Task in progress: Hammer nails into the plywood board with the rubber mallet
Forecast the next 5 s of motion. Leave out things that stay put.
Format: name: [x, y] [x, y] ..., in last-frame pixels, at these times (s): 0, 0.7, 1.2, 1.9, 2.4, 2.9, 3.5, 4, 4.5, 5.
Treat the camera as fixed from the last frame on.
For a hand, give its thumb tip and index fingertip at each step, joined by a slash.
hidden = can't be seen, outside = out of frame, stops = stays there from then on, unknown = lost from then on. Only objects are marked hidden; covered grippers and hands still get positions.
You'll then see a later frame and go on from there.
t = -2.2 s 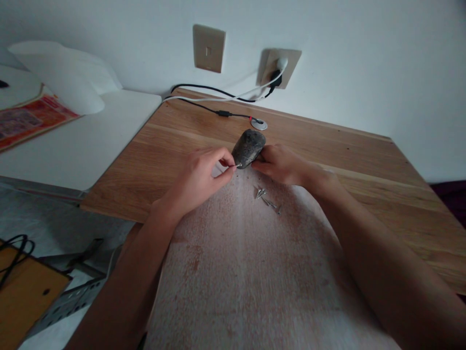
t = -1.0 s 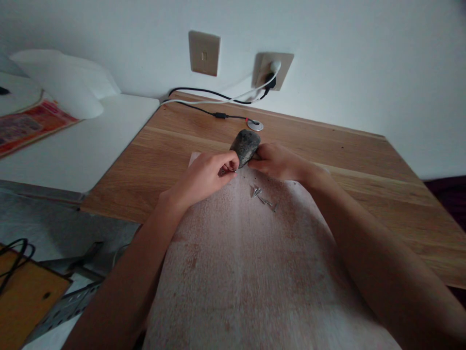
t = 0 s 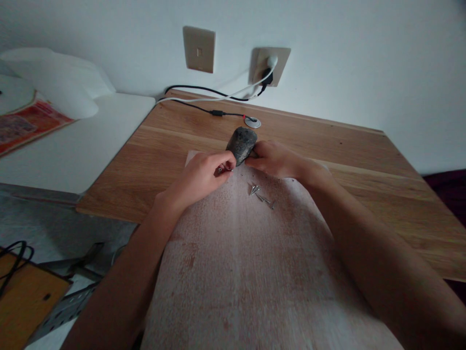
rubber mallet with wooden handle: [242, 145] [242, 145] [242, 145] [242, 145] [240, 147] [241, 148] [241, 148] [242, 149] [267, 136] [245, 155]
left hand: [226, 172]/[231, 173] [229, 172]/[233, 174] [227, 172]/[234, 169] [227, 174]/[228, 173] [229, 174]/[228, 172] [228, 173]/[228, 172] [230, 174]/[229, 173] [230, 173]/[230, 176] [230, 174]/[231, 175] [235, 180]/[231, 166]
right hand: [246, 162]/[252, 166] [245, 162]/[251, 167] [245, 162]/[252, 167] [246, 162]/[251, 167] [249, 161]/[247, 157] [248, 160]/[249, 154] [259, 164]/[257, 158] [258, 167]/[263, 169] [278, 169]/[282, 179] [261, 189]/[266, 194]

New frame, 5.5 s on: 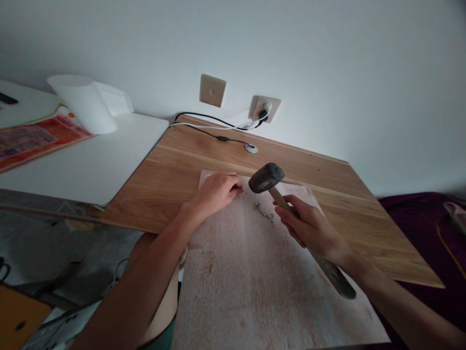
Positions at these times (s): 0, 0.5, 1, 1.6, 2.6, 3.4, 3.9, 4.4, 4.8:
rubber mallet with wooden handle: [267, 180] [258, 181] [265, 175] [265, 175] [262, 167] [262, 175] [261, 171] [260, 176] [259, 177]
left hand: [239, 189]/[239, 193] [242, 198]/[239, 183] [235, 189]/[240, 193] [242, 198]/[240, 184] [242, 198]/[241, 180] [238, 189]/[237, 190] stops

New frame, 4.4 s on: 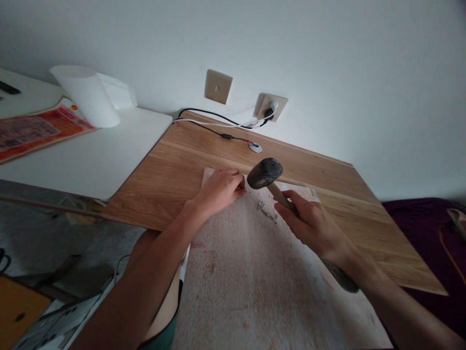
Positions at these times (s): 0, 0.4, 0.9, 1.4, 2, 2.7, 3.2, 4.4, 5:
rubber mallet with wooden handle: [266, 175] [265, 176] [263, 179] [278, 179] stops
small metal nail: hidden hidden hidden hidden [260, 201] [258, 196] [257, 188] [254, 190] [253, 188]
left hand: [242, 190]/[241, 190] [239, 188]/[243, 191] [249, 200]/[246, 174] [249, 196]/[249, 184] [258, 207]/[265, 201] [256, 201]/[260, 198] [251, 191]/[259, 193] [248, 192]/[252, 193] [249, 191]/[250, 190]

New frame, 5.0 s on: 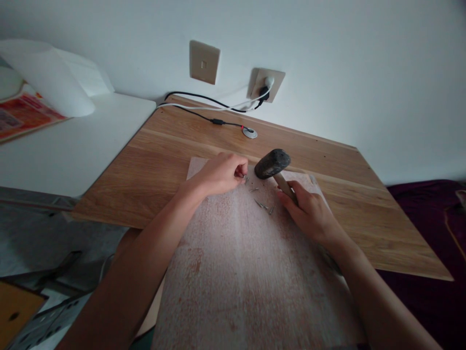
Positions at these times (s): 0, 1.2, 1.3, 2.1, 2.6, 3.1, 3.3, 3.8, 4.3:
left hand: [241, 181]/[242, 179] [239, 178]/[242, 182] [239, 179]/[242, 183] [241, 179]/[242, 184] [241, 179]/[242, 183] [242, 180]/[241, 183] [241, 179]/[241, 183] [243, 179]/[251, 172] [240, 179]/[252, 170]

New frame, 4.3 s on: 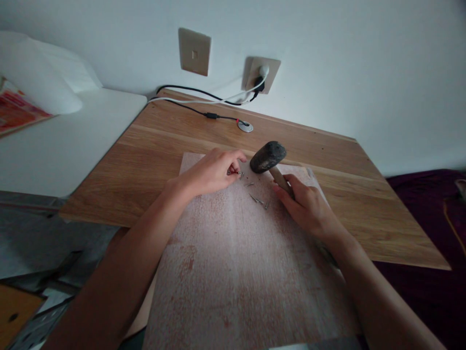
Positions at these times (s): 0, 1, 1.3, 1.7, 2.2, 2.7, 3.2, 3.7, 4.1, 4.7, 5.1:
rubber mallet with wooden handle: [269, 159] [269, 160] [269, 160] [271, 156] [271, 159] [268, 163] [270, 162] [271, 165] [258, 166] [259, 166] [262, 168]
left hand: [235, 174]/[247, 165] [241, 175]/[237, 177] [240, 175]/[238, 178] [239, 180]/[237, 175] [237, 177]/[236, 174] [234, 175]/[238, 180] [240, 178]/[239, 174] [238, 176]/[239, 177] [241, 185]/[239, 169] [234, 177]/[236, 177] [234, 176]/[235, 178]
right hand: [275, 187]/[275, 190] [275, 186]/[276, 189] [274, 186]/[275, 190] [275, 186]/[277, 189] [277, 192]/[279, 195] [276, 196]/[277, 198] [277, 196]/[278, 198] [278, 197]/[281, 200] [267, 198]/[269, 200] [269, 199]/[270, 200] [269, 201]/[271, 202]

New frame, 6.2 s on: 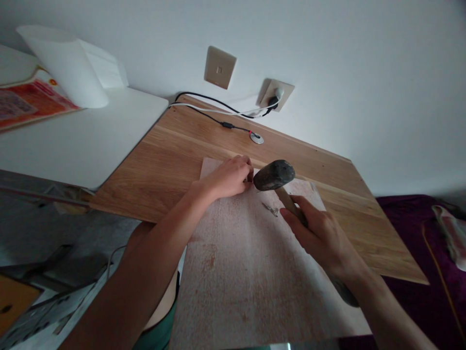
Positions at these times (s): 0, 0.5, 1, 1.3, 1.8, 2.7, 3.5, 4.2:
rubber mallet with wooden handle: [275, 178] [273, 178] [274, 177] [291, 172] [287, 175] stops
left hand: [247, 181]/[249, 184] [247, 181]/[248, 184] [249, 184]/[249, 183] [256, 188]/[256, 182] [256, 187]/[256, 182] [261, 182]/[265, 186] stops
right hand: [281, 209]/[279, 208] [282, 208]/[280, 208] [283, 208]/[282, 207] [291, 198]/[290, 200] stops

